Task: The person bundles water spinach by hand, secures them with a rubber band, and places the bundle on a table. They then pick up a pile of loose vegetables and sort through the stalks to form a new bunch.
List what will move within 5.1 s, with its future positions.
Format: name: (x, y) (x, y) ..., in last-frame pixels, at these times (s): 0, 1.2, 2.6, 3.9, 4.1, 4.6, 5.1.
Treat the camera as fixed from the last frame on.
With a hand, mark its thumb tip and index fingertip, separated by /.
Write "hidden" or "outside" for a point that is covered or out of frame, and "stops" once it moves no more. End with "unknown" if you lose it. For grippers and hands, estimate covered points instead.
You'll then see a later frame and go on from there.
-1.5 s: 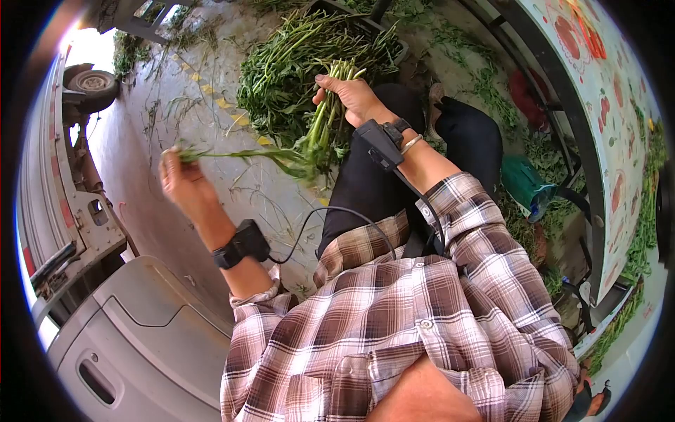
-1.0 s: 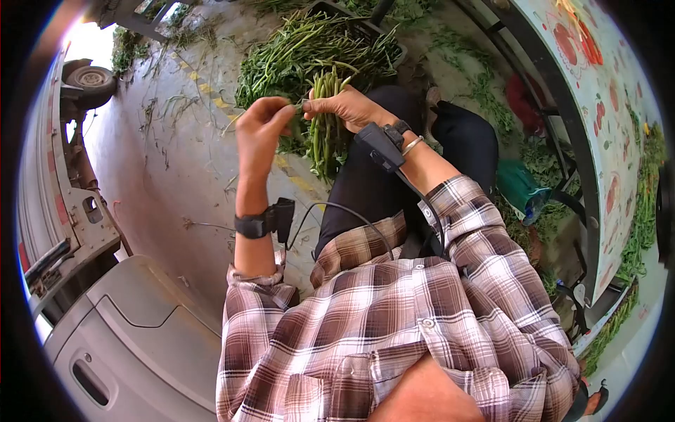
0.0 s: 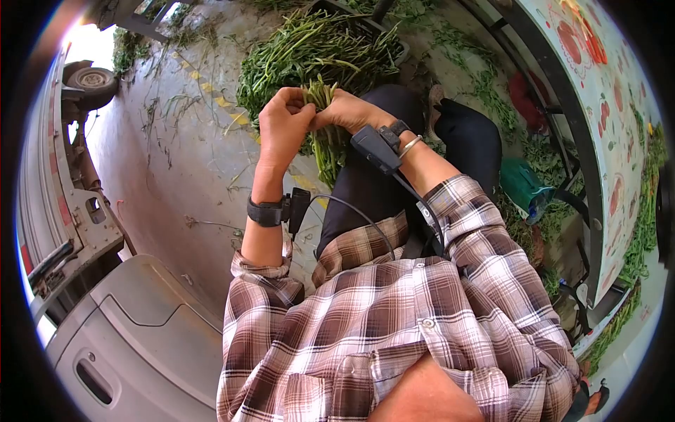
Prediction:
bunch of water spinach: (327, 132) (331, 142) (332, 111) stops
left hand: (311, 105)/(305, 97) (331, 96)/(337, 83) (291, 41)/(289, 39) (313, 38)/(300, 24) (309, 41)/(300, 28) (277, 22)/(274, 25) (283, 36)/(275, 39)
right hand: (309, 128)/(294, 110) (305, 121)/(298, 112) (312, 81)/(318, 86) (311, 83)/(314, 90) stops

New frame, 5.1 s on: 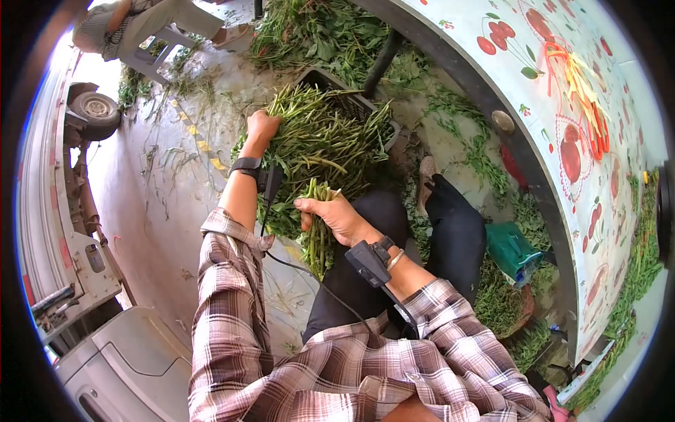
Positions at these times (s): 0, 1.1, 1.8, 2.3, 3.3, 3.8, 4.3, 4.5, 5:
handful of leafy water spinach stalks: hidden (267, 140) (272, 141) (273, 143) (261, 144) (251, 160) (255, 159) (240, 172) (196, 194)
left hand: (276, 118)/(268, 118) (275, 127)/(277, 124) (284, 134)/(282, 131) (284, 131)/(279, 125) (270, 131)/(269, 130) (256, 141)/(261, 141) (262, 141)/(265, 143) (241, 155)/(245, 156) (185, 182)/(187, 175)

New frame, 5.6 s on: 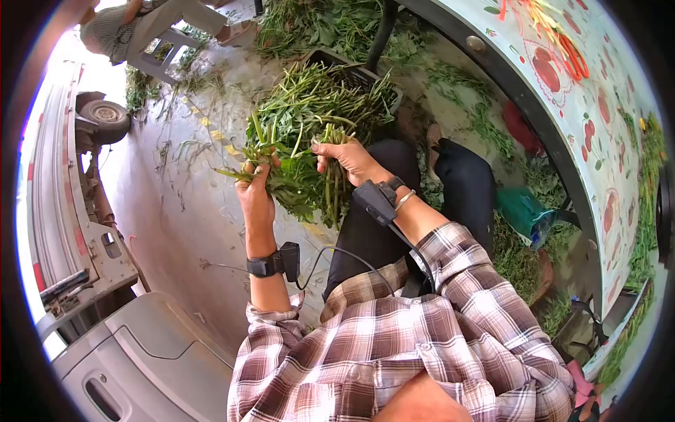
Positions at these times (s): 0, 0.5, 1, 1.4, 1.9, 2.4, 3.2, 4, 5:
bunch of water spinach: (333, 174) (332, 175) (331, 174) (330, 174) (330, 173) (329, 173) (327, 174) (325, 179) (320, 186)
handful of leafy water spinach stalks: (276, 167) (291, 180) (292, 183) (296, 182) (300, 181) (299, 181) (293, 188) (300, 183) hidden
left hand: (265, 162)/(266, 152) (285, 167)/(289, 162) (284, 169)/(288, 161) (292, 164)/(298, 161) (303, 168)/(302, 164) (295, 168)/(295, 165) (295, 173)/(299, 168) (313, 175)/(316, 170) (329, 175)/(331, 167)
right hand: (314, 147)/(316, 149) (311, 151)/(303, 148) (314, 149)/(307, 148) (315, 148)/(311, 144) (313, 148)/(310, 141) (313, 148)/(311, 142) (313, 150)/(309, 145) (306, 167)/(301, 157) (305, 167)/(303, 159)

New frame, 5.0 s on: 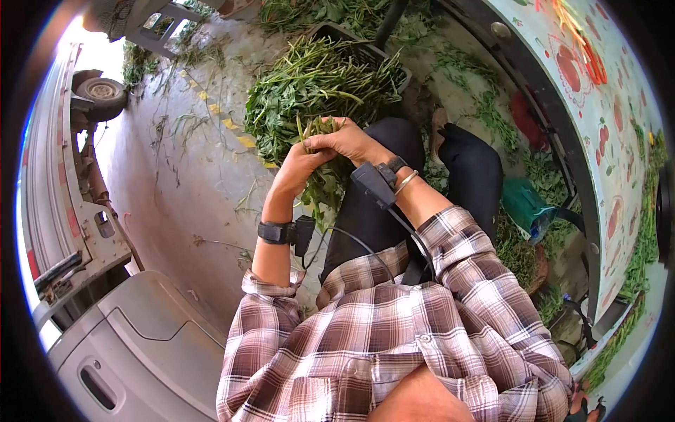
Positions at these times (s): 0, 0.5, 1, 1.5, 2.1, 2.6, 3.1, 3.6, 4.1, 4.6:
left hand: (332, 153)/(334, 144) (302, 139)/(312, 138) (310, 150)/(311, 161) (315, 147)/(308, 133) (304, 128)/(305, 124) (306, 123)/(310, 116) (307, 130)/(310, 115) (312, 147)/(304, 142) (305, 141)/(301, 137) (309, 141)/(304, 131)
right hand: (307, 143)/(306, 134) (313, 129)/(313, 122) (314, 132)/(309, 125) (315, 128)/(312, 121) (311, 142)/(306, 132) (311, 141)/(306, 133) (312, 140)/(306, 129) (315, 117)/(313, 114) (315, 128)/(311, 118) (316, 130)/(313, 119)

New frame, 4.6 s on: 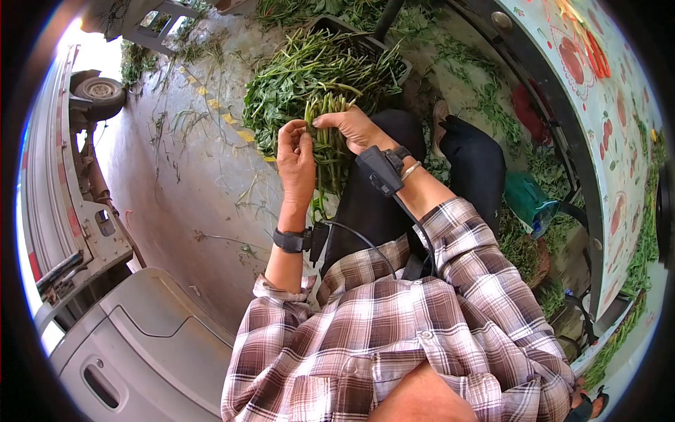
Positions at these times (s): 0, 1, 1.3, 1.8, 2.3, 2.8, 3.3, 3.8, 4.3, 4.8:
left hand: (308, 133)/(303, 124) (305, 129)/(303, 122) (301, 131)/(303, 126) (227, 163)/(230, 163) (178, 202)/(183, 203) (243, 156)/(243, 146) (304, 129)/(298, 119) (304, 128)/(296, 117) (304, 129)/(297, 120) (306, 129)/(302, 122)
right hand: (315, 122)/(312, 112) (313, 123)/(307, 112) (314, 121)/(309, 112) (320, 113)/(316, 108) (325, 110)/(322, 105) (314, 123)/(309, 116) stops

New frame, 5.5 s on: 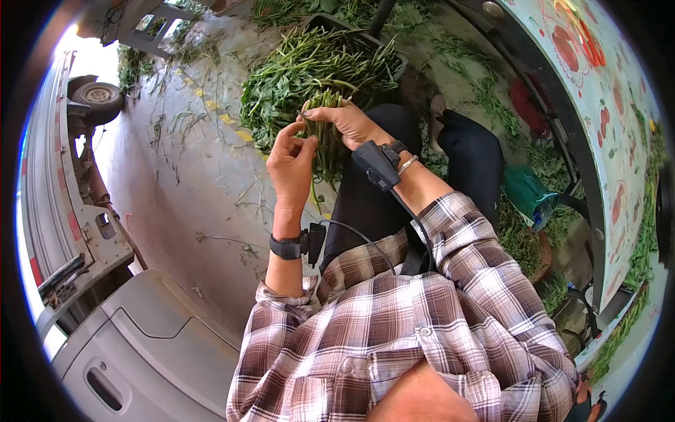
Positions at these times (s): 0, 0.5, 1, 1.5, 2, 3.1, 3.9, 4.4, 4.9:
left hand: (312, 139)/(303, 127) (317, 139)/(301, 126) (329, 138)/(311, 114) (303, 130)/(300, 121) (302, 125)/(301, 119) (300, 123)/(300, 114) (302, 124)/(304, 116) (307, 132)/(308, 121) (295, 138)/(290, 124)
right hand: (310, 115)/(304, 108) (307, 127)/(304, 115) (310, 124)/(303, 113) (310, 121)/(303, 109) (311, 120)/(304, 106) (312, 118)/(303, 105) (309, 122)/(301, 109) (307, 132)/(296, 118) (307, 130)/(300, 121)

